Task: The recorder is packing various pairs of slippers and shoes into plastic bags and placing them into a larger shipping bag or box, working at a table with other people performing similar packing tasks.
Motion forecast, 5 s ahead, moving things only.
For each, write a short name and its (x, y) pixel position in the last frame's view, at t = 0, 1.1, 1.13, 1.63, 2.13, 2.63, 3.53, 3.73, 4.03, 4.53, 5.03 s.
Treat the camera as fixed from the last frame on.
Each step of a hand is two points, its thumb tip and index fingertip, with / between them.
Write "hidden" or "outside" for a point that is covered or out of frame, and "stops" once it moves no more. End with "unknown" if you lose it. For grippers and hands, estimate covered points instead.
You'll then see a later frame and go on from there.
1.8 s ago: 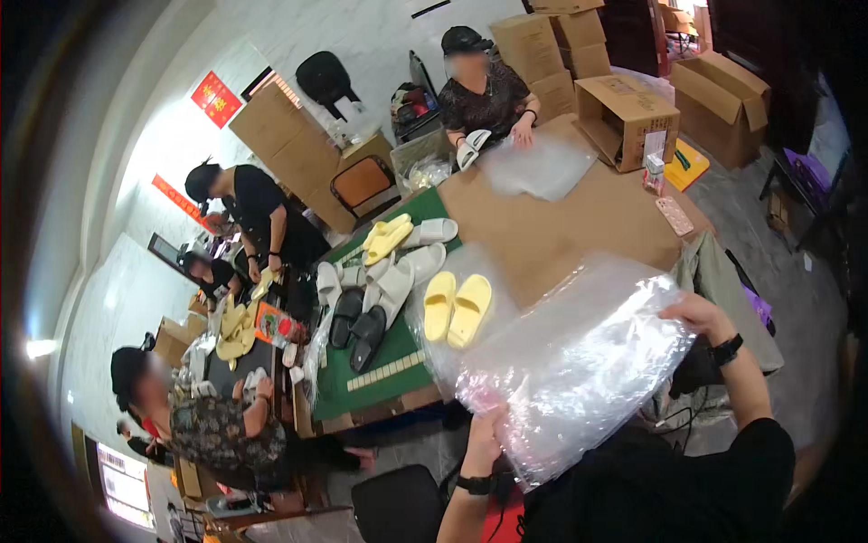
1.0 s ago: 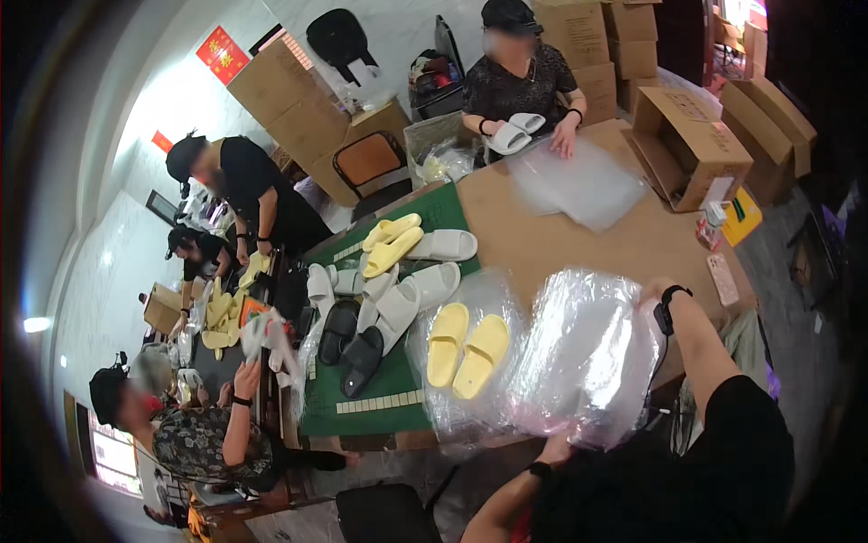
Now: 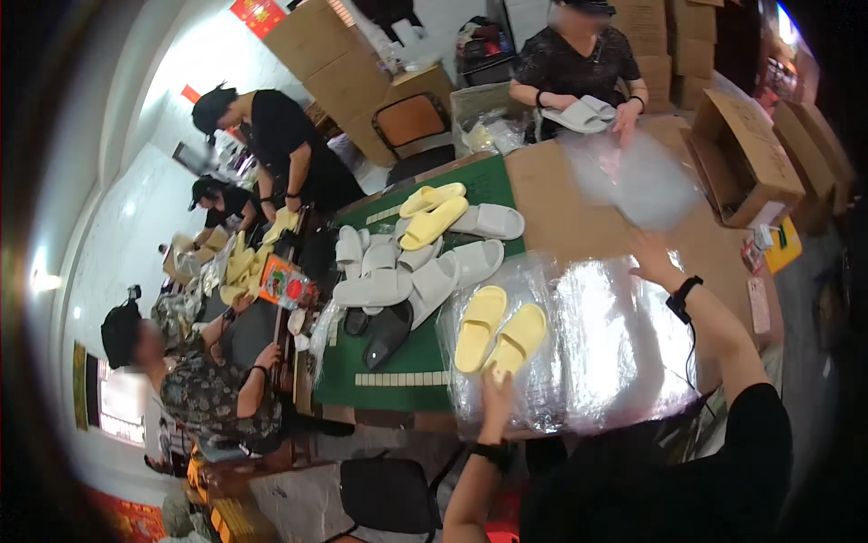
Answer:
loose stack of clear plastic bags: (505, 346) (505, 346) (505, 346) (505, 346) (505, 346) (509, 337) (498, 367) (483, 390) (607, 329) (624, 337) (620, 326)
pair of yellow slippers: (499, 335) (505, 335) (503, 334) (471, 335) (498, 355) (488, 351) (634, 346) (626, 334) (706, 309) (776, 355) (621, 350)
left hand: (510, 374)/(493, 361) (473, 344)/(462, 352) (473, 344)/(464, 352) (464, 349)/(474, 345) (452, 347)/(472, 347) (471, 359)/(480, 354) (452, 355)/(451, 351) (423, 362)/(417, 350) (454, 354)/(468, 329) (562, 346)/(564, 336) (570, 328)/(557, 330)
right hand: (632, 276)/(626, 245) (511, 378)/(516, 359) (499, 373)/(506, 352) (467, 352)/(480, 339) (478, 365)/(491, 354) (483, 360)/(496, 347) (641, 351)/(643, 344) (641, 342)/(640, 334) (716, 330)/(718, 315) (772, 364)/(773, 354) (645, 367)/(645, 354)

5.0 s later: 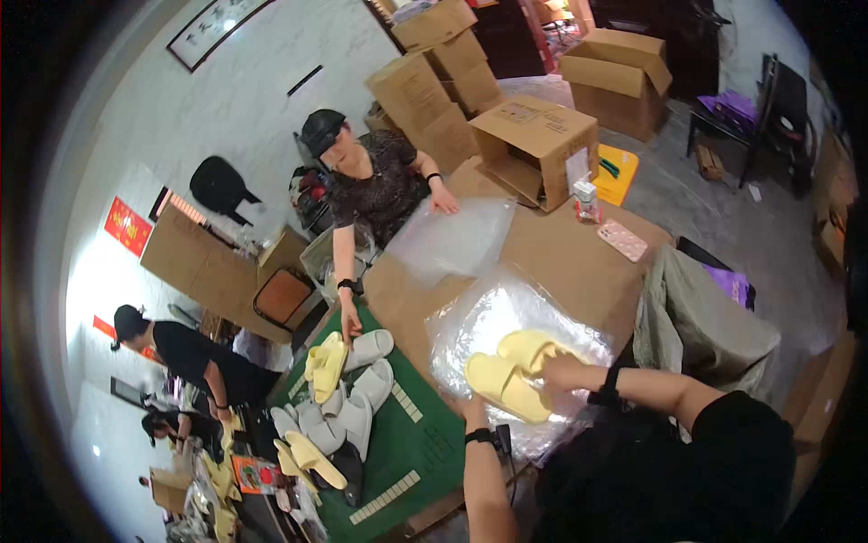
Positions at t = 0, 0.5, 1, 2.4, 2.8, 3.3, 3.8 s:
loose stack of clear plastic bags: (515, 356) (497, 345) stops
pair of yellow slippers: (325, 364) (325, 364) (325, 364) (325, 364) (325, 364) (324, 358) (346, 350)
left hand: (478, 384)/(472, 391) (516, 412)/(492, 423) (499, 394)/(504, 400) (329, 459)/(313, 453) (331, 464)/(318, 454) (323, 460)/(321, 453) (317, 455)/(318, 448)
right hand: (544, 373)/(538, 364) (568, 342)/(574, 333) (557, 332)/(559, 340) (343, 427)/(337, 400) (359, 410)/(340, 394) (353, 406)/(336, 392) (362, 392)/(365, 375)

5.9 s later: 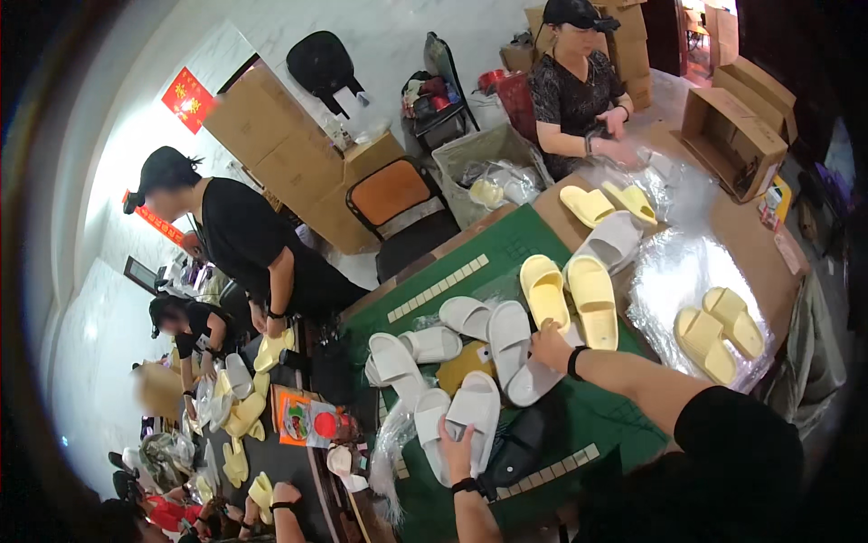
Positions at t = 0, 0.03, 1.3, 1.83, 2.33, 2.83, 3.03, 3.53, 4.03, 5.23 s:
pair of light grey slippers: (458, 426) (457, 425) (641, 394) stops
pair of light grey slippers: (523, 356) (524, 356) (558, 227) (567, 192) (594, 189) (599, 148) stops
pair of black slippers: (515, 448) (515, 448) (515, 448) (505, 426) (509, 425) (513, 424) (544, 420) (595, 454) stops
pair of light grey slippers: (393, 367) (393, 367) (393, 367) (393, 367) (393, 367) (393, 367) (393, 367) (393, 367) (395, 363) (624, 404)
pair of light grey slippers: (452, 330) (452, 330) (452, 330) (452, 330) (452, 330) (452, 330) (452, 330) (452, 330) (452, 330) (457, 355)
left hand: (470, 428)/(443, 417) (469, 431)/(444, 418) (599, 412)/(595, 396) (507, 437)/(483, 441) (507, 436)/(473, 431) (511, 415)/(502, 420) (539, 422)/(529, 430) (449, 369)/(420, 371) (453, 378)/(419, 382) (478, 361)/(461, 358)
right hand: (540, 348)/(540, 341) (538, 344)/(538, 338) (570, 192)/(566, 164) (577, 156)/(575, 126) (590, 232)/(591, 220) (591, 383)/(583, 367) (606, 375)/(603, 361) (615, 384)/(612, 371) (639, 422)/(637, 414) (640, 443)/(635, 442)

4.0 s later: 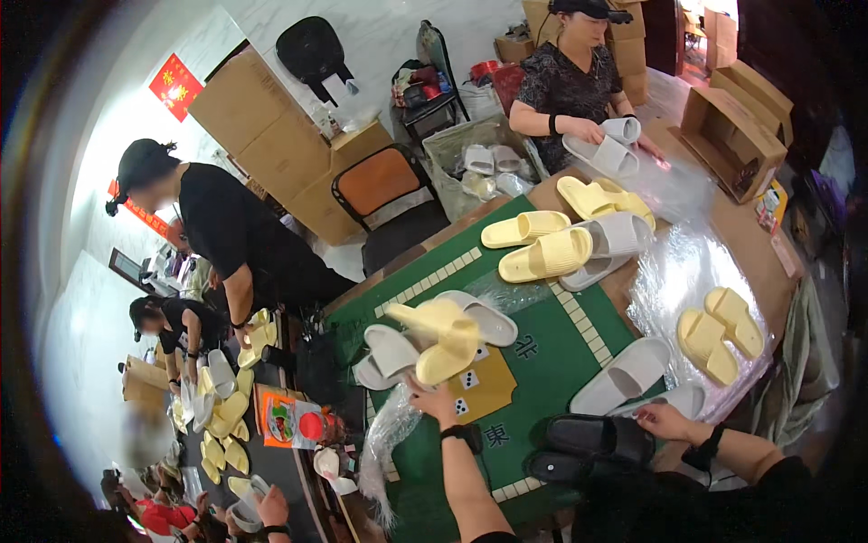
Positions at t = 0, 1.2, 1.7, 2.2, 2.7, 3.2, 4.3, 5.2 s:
pair of yellow slippers: (719, 334) (719, 334) (719, 334) (719, 334) (719, 334) (719, 334) (760, 404) (756, 354)
pair of light grey slippers: (387, 358) (629, 408) stops
pair of light grey slippers: (477, 320) (451, 352) (548, 431) (578, 432) (563, 437) (562, 424) stops
pair of yellow slippers: (441, 337) (441, 337) (554, 330) (607, 288) (608, 306) stops
clear plastic bag: hidden hidden hidden hidden hidden hidden (705, 314) (718, 300)
left hand: (447, 375)/(412, 378) (474, 358)/(457, 354) (535, 466)/(525, 453) (573, 477)/(567, 451) (565, 470)/(546, 456) (658, 448)/(657, 425) (709, 386)/(710, 362) (739, 360)/(738, 352)
right hand: (641, 425)/(638, 416) (643, 446)/(637, 445) (568, 352)/(573, 317) (600, 315)/(601, 284) (668, 400)/(668, 383) (711, 361)/(712, 353) (770, 412)/(762, 405) (754, 366)/(754, 362)

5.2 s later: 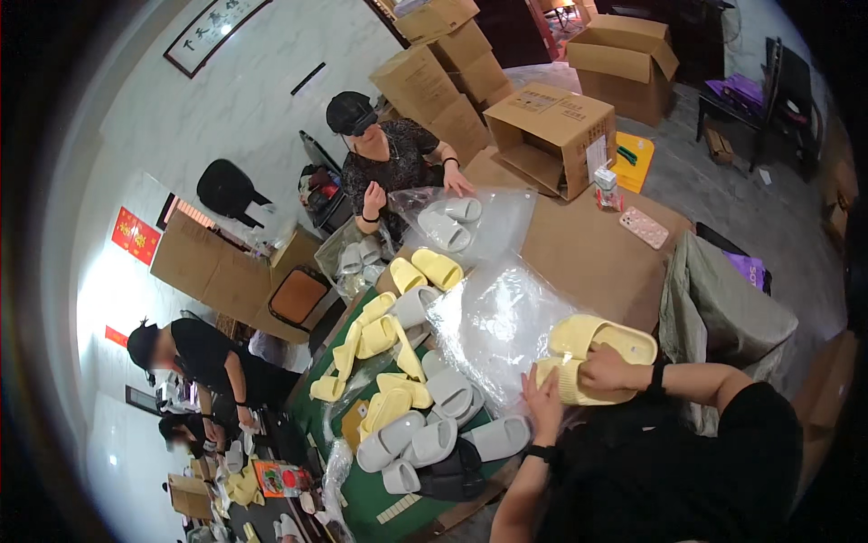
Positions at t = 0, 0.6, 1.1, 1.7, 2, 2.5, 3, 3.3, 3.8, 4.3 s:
pair of yellow slippers: (597, 360) (565, 363) (544, 345) (533, 352) (541, 257) (594, 280) stops
clear plastic bag: (509, 333) (518, 326) (534, 335) (541, 360) (569, 261) (599, 287) stops
small red snack packet: (609, 202) (609, 202) (609, 202) (609, 202) (609, 202) (609, 202) (609, 202) (596, 212) (601, 197) (599, 242)
left hand: (552, 380)/(552, 372) (516, 400)/(505, 383) (550, 416)/(547, 392) (561, 407)/(553, 388) (544, 396)/(535, 381) (546, 400)/(534, 383) (565, 422)/(561, 410) (572, 427)/(567, 418) (559, 352)/(559, 344) outside/(619, 541)
right hand: (580, 380)/(587, 373) (562, 369)/(562, 364) (539, 359)/(541, 353) (577, 367)/(571, 352) (579, 270)/(576, 249) (629, 310)/(631, 306) (615, 211)/(620, 215) (619, 214)/(615, 213) (612, 201)/(608, 202) (624, 238)/(615, 236)

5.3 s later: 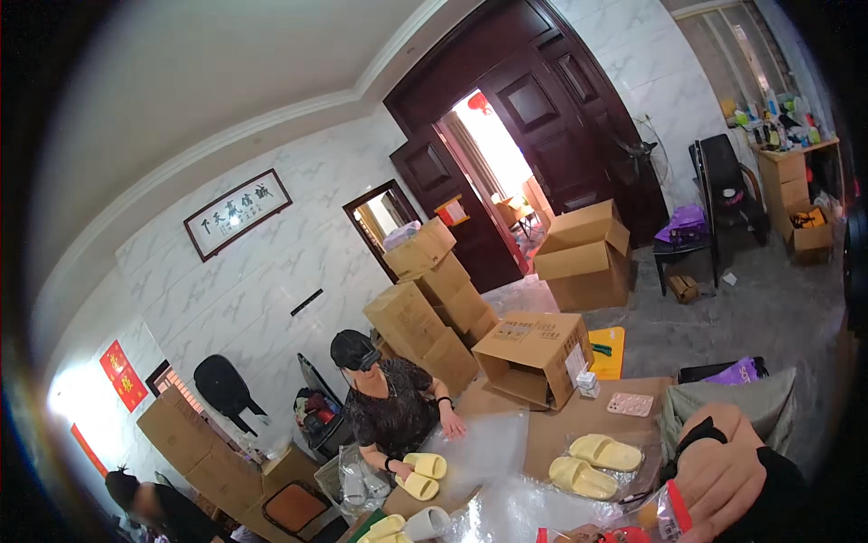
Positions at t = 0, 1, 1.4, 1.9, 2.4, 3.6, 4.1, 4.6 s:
small red snack packet: (665, 513) (674, 447) (611, 388) (591, 404) (592, 404) (581, 409) stops
left hand: outside outside (652, 497)/(648, 492) (585, 397)/(589, 397) (578, 382)/(578, 381) outside unknown
right hand: (688, 542)/(682, 541) (684, 488)/(669, 473) (627, 385)/(624, 389) (602, 396)/(601, 399) (601, 392)/(599, 395) (664, 416)/(666, 504) unknown

